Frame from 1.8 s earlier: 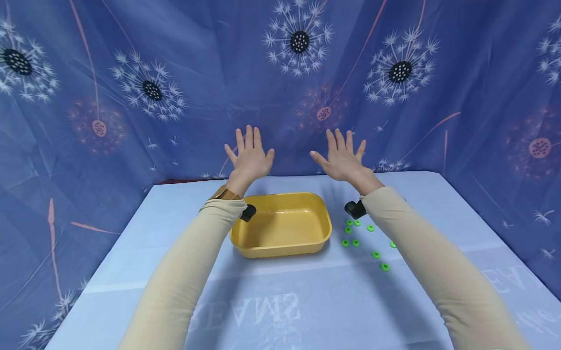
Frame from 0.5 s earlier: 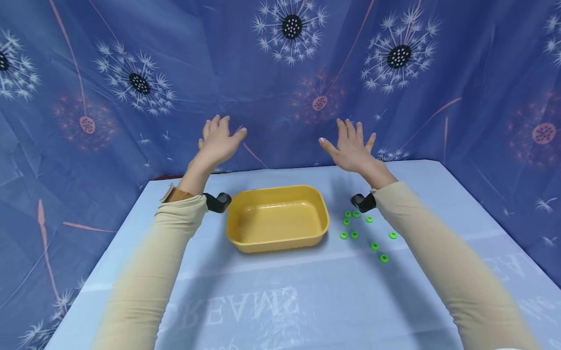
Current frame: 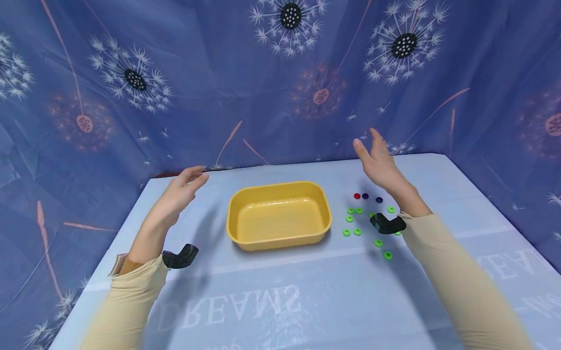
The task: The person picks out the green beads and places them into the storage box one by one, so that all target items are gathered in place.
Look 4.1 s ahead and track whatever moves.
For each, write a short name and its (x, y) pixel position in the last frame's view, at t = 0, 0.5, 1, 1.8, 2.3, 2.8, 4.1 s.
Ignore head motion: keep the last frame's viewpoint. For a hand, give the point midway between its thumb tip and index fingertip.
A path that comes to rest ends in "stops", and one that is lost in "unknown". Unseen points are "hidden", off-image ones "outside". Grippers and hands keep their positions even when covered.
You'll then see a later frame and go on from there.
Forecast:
left hand: (201, 169) (222, 199) (230, 208) (229, 213) stops
right hand: (367, 132) (386, 149) (389, 162) (389, 182) (393, 189) (389, 207) (391, 211)

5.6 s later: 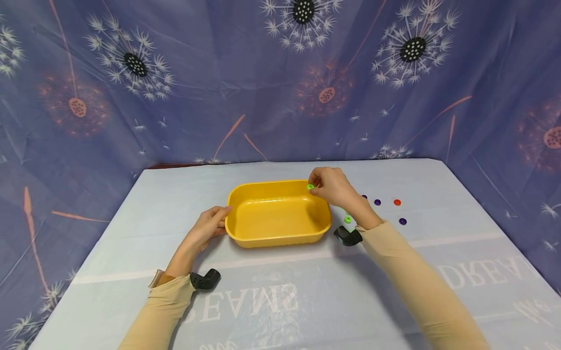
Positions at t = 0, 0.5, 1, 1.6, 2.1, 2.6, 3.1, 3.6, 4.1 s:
green bead: (310, 187) (276, 187) (251, 197) (251, 212) stops
right hand: (311, 188) (275, 189) (250, 200) (249, 215) (248, 208) (296, 174) (379, 193) (402, 237) (402, 238)

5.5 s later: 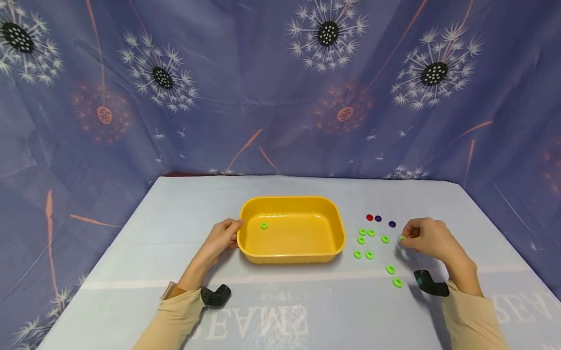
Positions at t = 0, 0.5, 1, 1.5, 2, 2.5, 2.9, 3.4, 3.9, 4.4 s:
green bead: (403, 238) (358, 197) (291, 191) (273, 213) (276, 218) (278, 223) stops
right hand: (407, 243) (360, 201) (291, 197) (276, 216) (274, 224) (281, 210) (322, 194) (360, 216) (380, 233) (387, 243)

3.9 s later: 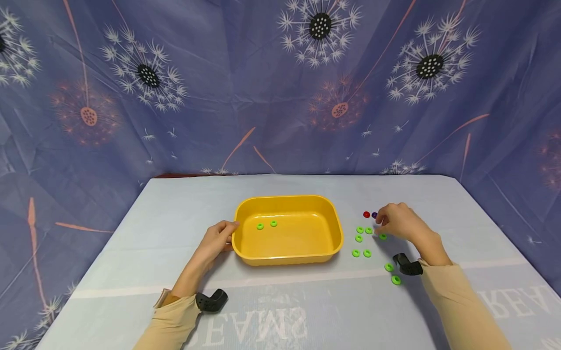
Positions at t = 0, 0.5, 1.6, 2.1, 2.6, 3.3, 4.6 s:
green bead: (383, 236) (383, 236) (385, 236) (385, 235) (382, 231) (369, 221) (283, 217)
right hand: (378, 231) (384, 241) (388, 241) (387, 241) (384, 236) (370, 225) (283, 221)

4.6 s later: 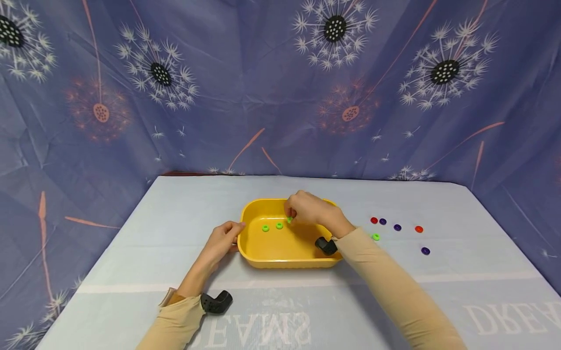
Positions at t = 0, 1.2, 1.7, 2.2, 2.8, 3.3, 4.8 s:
right hand: (290, 223) (295, 229) (295, 228) (302, 218) (352, 210) (374, 230) (377, 239)

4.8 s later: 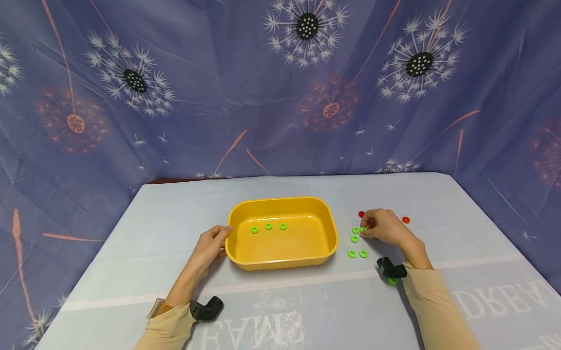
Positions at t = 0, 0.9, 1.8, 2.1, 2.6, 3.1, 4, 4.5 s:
green bead: (363, 229) (363, 229) (361, 217) (344, 198) (294, 199) (287, 210) (293, 226) hidden
right hand: (364, 234) (364, 234) (362, 220) (345, 202) (293, 202) (286, 215) (295, 226) (294, 227)

